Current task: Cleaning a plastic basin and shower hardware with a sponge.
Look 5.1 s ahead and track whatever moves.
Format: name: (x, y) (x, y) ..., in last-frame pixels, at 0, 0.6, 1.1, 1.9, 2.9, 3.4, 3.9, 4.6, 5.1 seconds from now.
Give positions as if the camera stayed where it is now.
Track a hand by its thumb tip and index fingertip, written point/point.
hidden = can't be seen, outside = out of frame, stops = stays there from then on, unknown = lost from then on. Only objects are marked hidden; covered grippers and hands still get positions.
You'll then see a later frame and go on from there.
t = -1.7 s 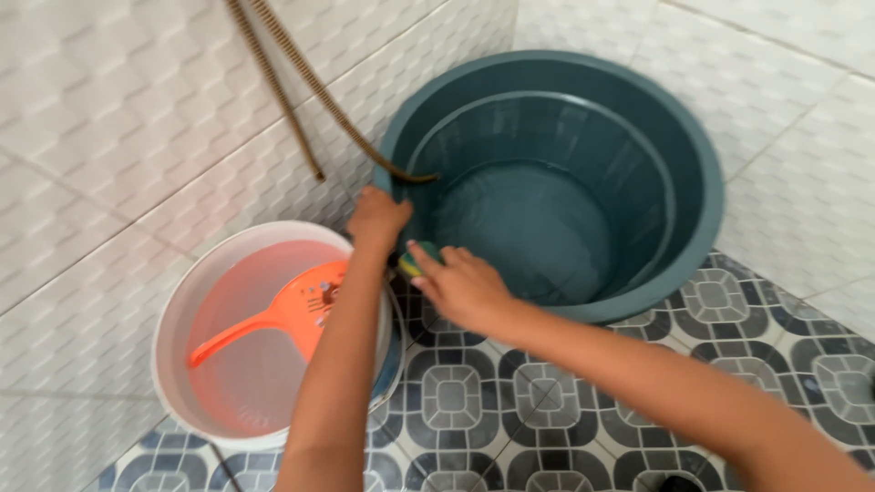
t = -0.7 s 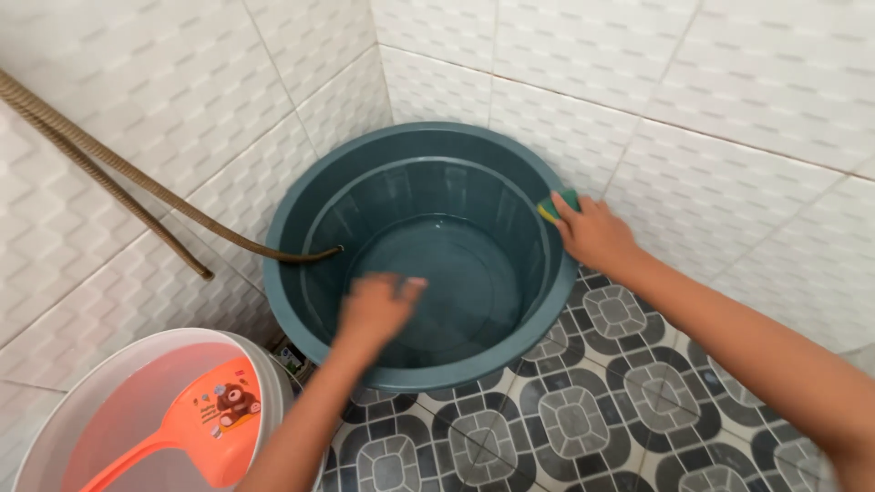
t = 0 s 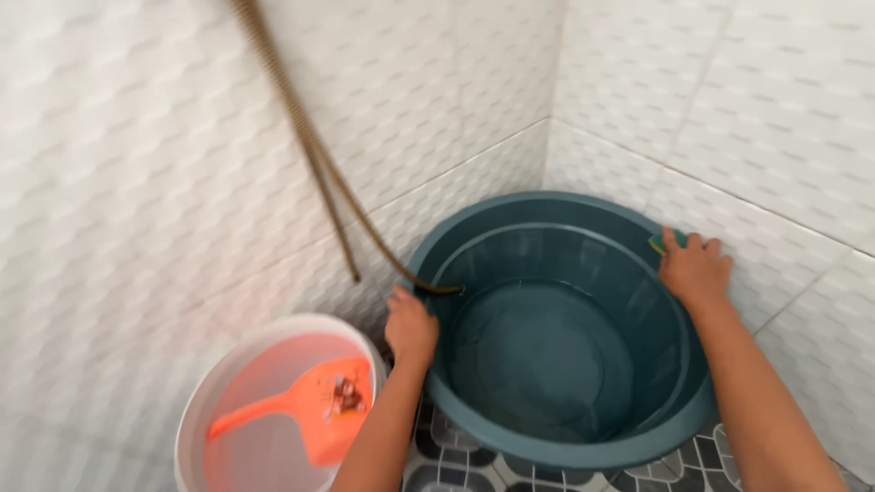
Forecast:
green and yellow sponge: (667, 242) (712, 329) (655, 242) (542, 223) hidden outside hidden outside hidden
left hand: (426, 314)/(397, 292) (422, 309)/(393, 283) (415, 308)/(387, 291) (396, 353)/(355, 311) outside outside outside outside unknown
right hand: (661, 257)/(661, 227) (698, 349)/(711, 310) (650, 264)/(651, 231) (549, 239)/(562, 211) unknown

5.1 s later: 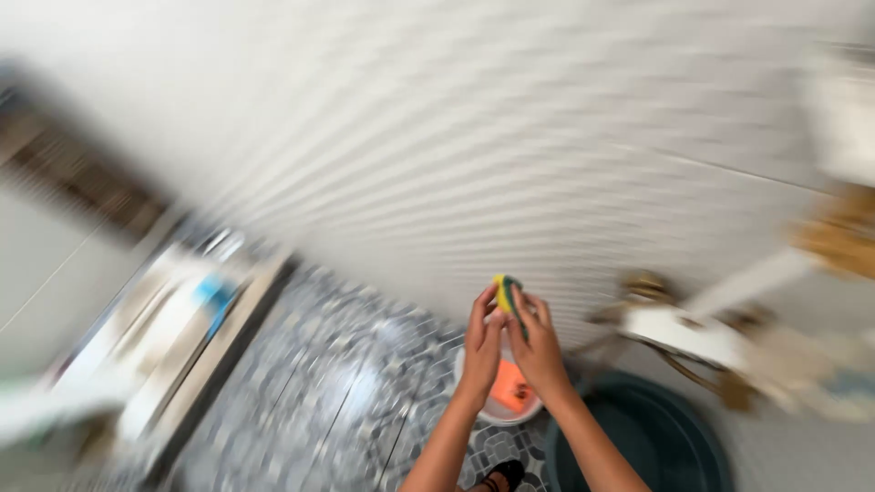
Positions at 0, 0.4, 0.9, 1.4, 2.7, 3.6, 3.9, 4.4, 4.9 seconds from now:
green and yellow sponge: (509, 298) (316, 430) outside outside (614, 348) (699, 386) (630, 380) (706, 380) (696, 366)
white bathroom door: hidden outside outside outside (228, 441) hidden hidden hidden hidden
left hand: (497, 313)/(495, 289) (315, 423)/(310, 404) outside outside (549, 344)/(558, 327) (589, 371)/(600, 356) (591, 374)/(604, 362) (595, 384)/(604, 351) (595, 386)/(601, 353)
right hand: (507, 322)/(509, 293) (335, 440)/(309, 424) outside outside (608, 367)/(626, 337) (674, 399)/(697, 379) (612, 391)/(637, 379) (683, 394)/(703, 378) (675, 371)/(688, 359)

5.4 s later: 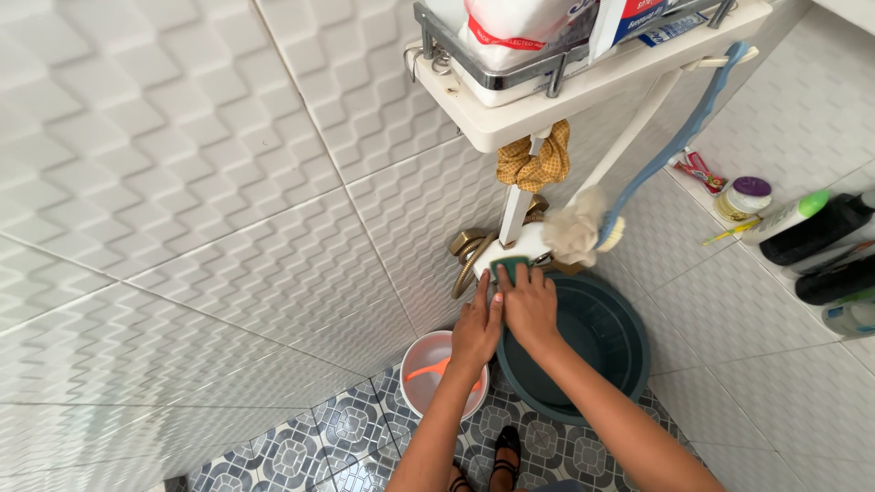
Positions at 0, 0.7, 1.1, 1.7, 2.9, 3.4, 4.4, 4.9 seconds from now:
green and yellow sponge: (510, 269) (490, 259) (501, 276) (504, 280) (506, 282) (507, 275) (529, 253) (521, 263)
left hand: (499, 296)/(483, 271) (479, 286)/(464, 268) (479, 286)/(462, 265) (482, 290)/(466, 266) (483, 287)/(467, 264) (492, 294)/(476, 271) (511, 321)/(491, 270) (499, 319)/(483, 274)
right hand: (503, 291)/(500, 266) (488, 280)/(481, 259) (499, 298)/(491, 275) (501, 303)/(493, 278) (509, 305)/(500, 280) (512, 292)/(503, 270) (519, 282)/(517, 255) (517, 292)/(511, 260)

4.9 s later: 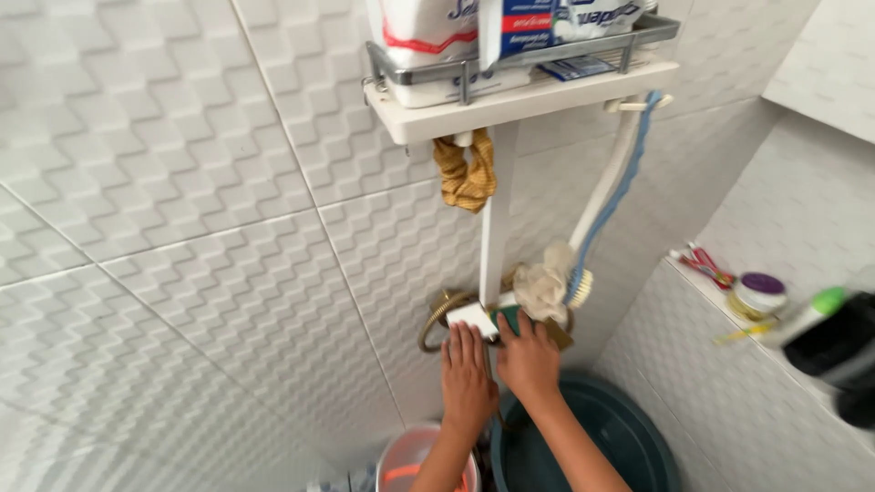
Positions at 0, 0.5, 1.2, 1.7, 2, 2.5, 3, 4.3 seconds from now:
green and yellow sponge: (510, 320) (480, 305) (520, 274) (497, 297) (503, 284) (511, 275) (496, 289) (494, 307)
left hand: (486, 379)/(470, 328) (468, 337)/(464, 306) (474, 316)/(473, 305) (470, 316)/(469, 308) (470, 317)/(470, 310) (468, 320)/(468, 312) stops
right hand: (506, 350)/(499, 315) (481, 323)/(476, 299) (526, 282)/(528, 272) (505, 308)/(496, 289) (506, 296)/(507, 276) (519, 291)/(520, 274) (506, 302)/(503, 282) (490, 324)/(495, 302)

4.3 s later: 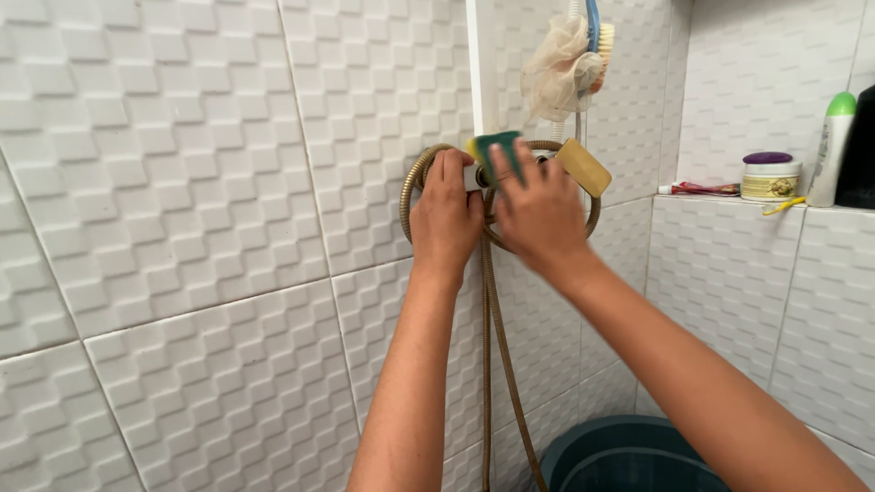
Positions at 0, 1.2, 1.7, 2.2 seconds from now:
green and yellow sponge: (498, 157) (522, 190) (508, 148) (514, 148)
right hand: (500, 197)/(498, 146) (514, 225)/(514, 176) (530, 144)/(533, 153) (541, 146)/(531, 148)

